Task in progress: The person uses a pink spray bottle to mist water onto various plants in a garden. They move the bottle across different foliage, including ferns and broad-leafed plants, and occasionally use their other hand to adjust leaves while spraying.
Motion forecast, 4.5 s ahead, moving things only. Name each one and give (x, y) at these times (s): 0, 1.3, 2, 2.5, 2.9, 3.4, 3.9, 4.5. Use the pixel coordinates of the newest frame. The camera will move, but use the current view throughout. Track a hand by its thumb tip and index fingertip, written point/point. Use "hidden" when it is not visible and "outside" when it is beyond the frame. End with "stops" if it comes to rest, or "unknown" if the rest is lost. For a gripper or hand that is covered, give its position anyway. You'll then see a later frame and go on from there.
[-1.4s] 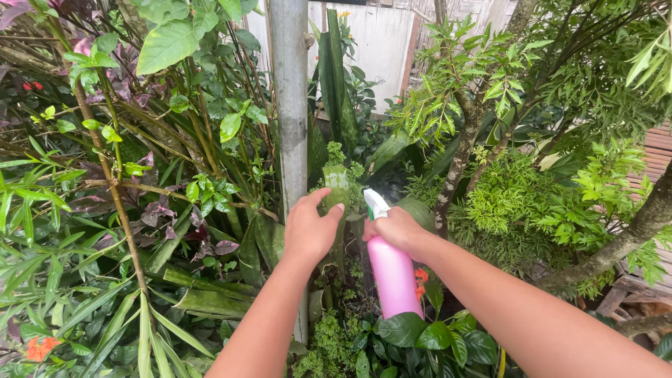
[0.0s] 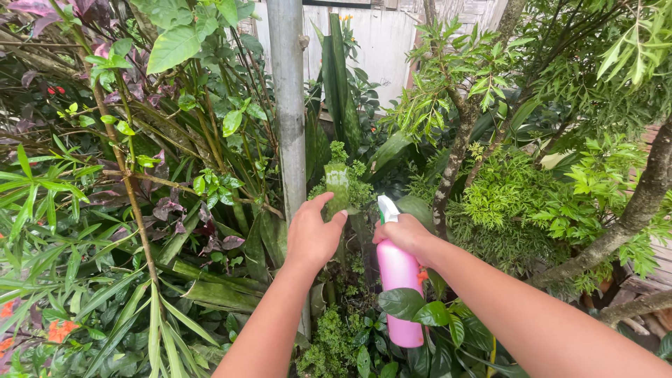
pink spray bottle: (398, 276) (399, 272) (416, 281) (407, 271) (405, 272) (407, 275) (399, 263) (395, 266)
left hand: (341, 214)/(327, 194) (348, 218)/(328, 194) (370, 219)/(350, 195) (359, 218)/(339, 194) (348, 219)/(328, 197) (349, 222)/(328, 201) (344, 218)/(323, 197) (344, 221)/(324, 200)
right hand: (378, 237)/(377, 236) (378, 230)/(386, 234) (396, 244)/(404, 248) (384, 233)/(393, 237) (384, 232)/(392, 236) (387, 235)/(394, 241) (376, 226)/(381, 232) (369, 232)/(371, 232)

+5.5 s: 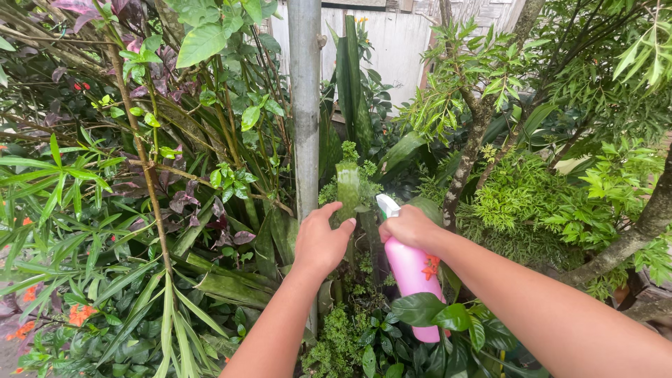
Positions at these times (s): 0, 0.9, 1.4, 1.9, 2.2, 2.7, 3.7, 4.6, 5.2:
pink spray bottle: (412, 273) (419, 277) (409, 273) (404, 277) (406, 275) (406, 274) (412, 279) (440, 240) (477, 274)
left hand: (351, 222)/(336, 204) (355, 224)/(341, 207) (355, 225)/(341, 207) (354, 229)/(340, 211) (354, 231)/(340, 214) (355, 234)/(340, 217) (363, 242)/(349, 224) (415, 255)/(385, 227) (448, 260)/(420, 231)
right hand: (384, 234)/(394, 238) (392, 241)/(397, 243) (384, 237)/(384, 239) (383, 240)/(390, 240) (387, 240)/(392, 231) (387, 239)/(390, 233) (396, 241)/(394, 240) (446, 200)/(459, 197) (474, 224)/(485, 225)

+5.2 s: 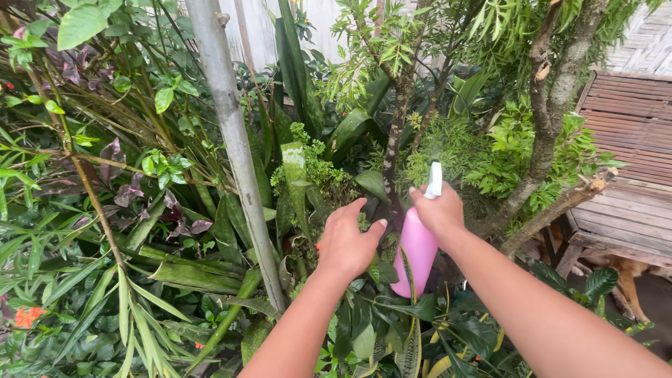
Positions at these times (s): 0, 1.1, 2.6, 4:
pink spray bottle: (419, 237) (429, 268) (442, 258) (433, 268)
left hand: (382, 224)/(358, 201) (387, 226)/(362, 204) (400, 230)/(374, 206) (395, 230)/(370, 208)
right hand: (413, 191)/(425, 191) (413, 227)/(422, 222) (430, 216)/(442, 213) (417, 227)/(422, 221)

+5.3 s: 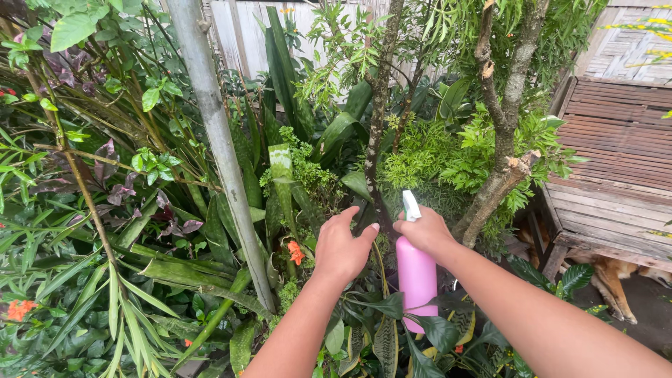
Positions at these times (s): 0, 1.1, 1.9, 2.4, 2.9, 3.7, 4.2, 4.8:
pink spray bottle: (416, 267) (415, 259) (413, 261) (413, 256) (412, 250) (412, 259) stops
right hand: (398, 226)/(402, 221) (409, 213)/(421, 212) (404, 218)/(416, 215) (403, 215)/(414, 212) (403, 210)/(414, 202) (402, 215)/(410, 211) stops

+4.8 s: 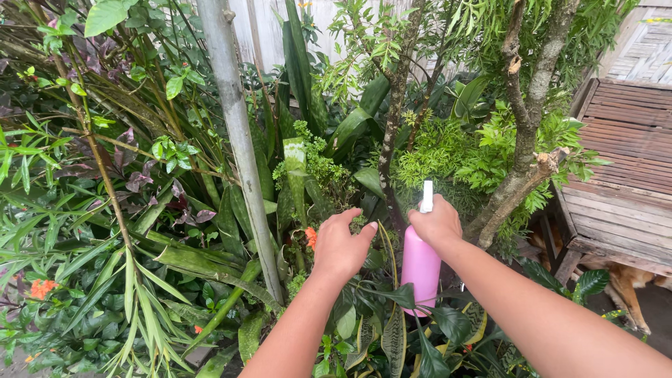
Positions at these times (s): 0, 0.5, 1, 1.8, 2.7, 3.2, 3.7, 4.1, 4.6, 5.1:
pink spray bottle: (421, 255) (422, 256) (421, 257) (418, 225) (415, 238) (420, 268) (419, 266) (421, 271) (422, 266) (421, 261)
left hand: (373, 225)/(356, 210) (374, 225)/(355, 209) (381, 224)/(361, 207) (392, 190)/(374, 169) (396, 205)/(374, 180) (397, 220)/(372, 181) (396, 227)/(371, 185) (390, 227)/(365, 189) (392, 226)/(371, 190) (394, 226)/(371, 189)
right hand: (414, 212)/(425, 209) (413, 213)/(424, 208) (414, 214)/(424, 211) (408, 181)/(417, 176) (407, 195)/(416, 191) (411, 224)/(420, 219) (413, 220)/(418, 218) (411, 227)/(416, 222) (416, 218)/(420, 219) (414, 215)/(417, 213)

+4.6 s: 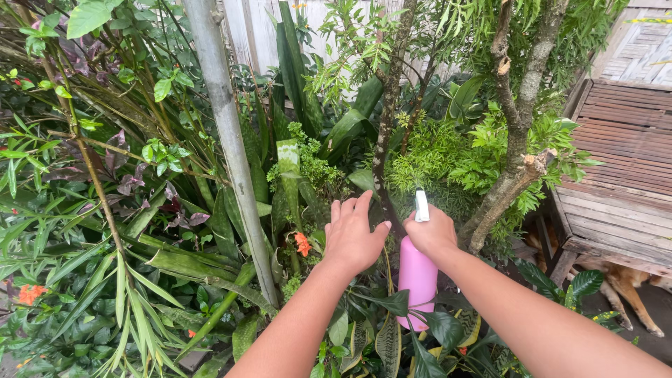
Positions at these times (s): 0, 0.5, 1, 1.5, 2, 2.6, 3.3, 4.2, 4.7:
pink spray bottle: (418, 267) (417, 261) (413, 261) (411, 256) (409, 254) (404, 252) (400, 246) (405, 242) (409, 241)
left hand: (387, 226)/(365, 191) (388, 226)/(365, 190) (383, 224)/(360, 188) (381, 216)/(360, 181) (385, 211)/(365, 174) (382, 212)/(365, 177) (372, 212)/(355, 180) (380, 207)/(366, 175) (383, 206)/(369, 175)
right hand: (411, 218)/(415, 219) (409, 215)/(413, 213) (405, 215)/(412, 217) (405, 213)/(413, 213) (405, 211)/(414, 212) (399, 213)/(408, 207) (397, 209)/(405, 204) (406, 207)/(416, 203) (411, 205)/(421, 202)

